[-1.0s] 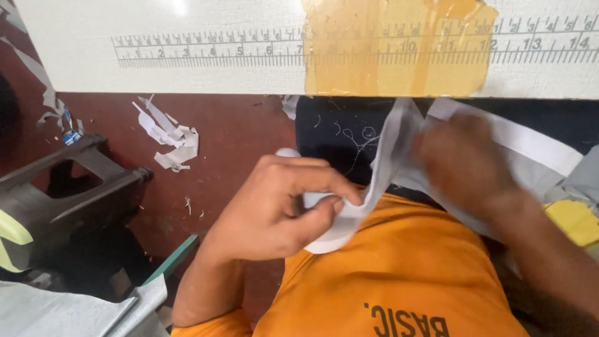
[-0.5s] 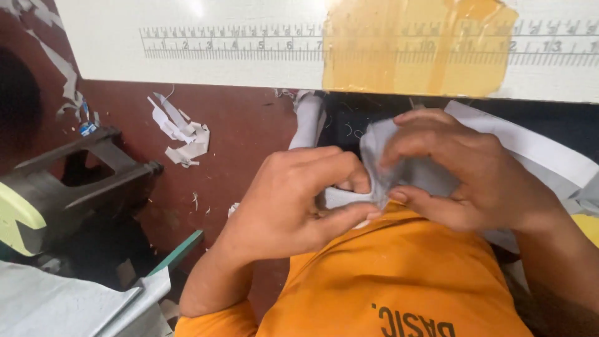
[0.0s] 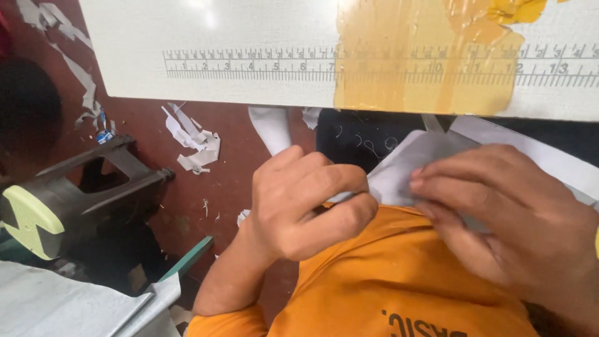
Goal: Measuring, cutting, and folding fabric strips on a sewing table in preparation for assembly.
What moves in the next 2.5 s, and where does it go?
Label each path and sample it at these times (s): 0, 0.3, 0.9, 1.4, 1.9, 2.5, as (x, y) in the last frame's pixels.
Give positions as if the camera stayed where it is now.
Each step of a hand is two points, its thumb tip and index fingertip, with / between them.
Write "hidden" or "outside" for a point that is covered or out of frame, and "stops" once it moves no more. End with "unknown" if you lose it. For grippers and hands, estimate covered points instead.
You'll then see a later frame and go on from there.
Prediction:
light grey fabric strip with white edge: (388, 183) (391, 179) (406, 187) (412, 187) (396, 198) (401, 190)
left hand: (359, 178)/(366, 200) (378, 187)/(370, 207) (367, 187)/(369, 206) (394, 206)/(394, 200) (381, 198)/(397, 177) (398, 197)/(403, 195)
right hand: (416, 207)/(417, 197) (411, 195)/(406, 197) (481, 208)/(470, 199) (431, 186)/(440, 188) (431, 195)/(430, 192) (424, 193)/(425, 194)

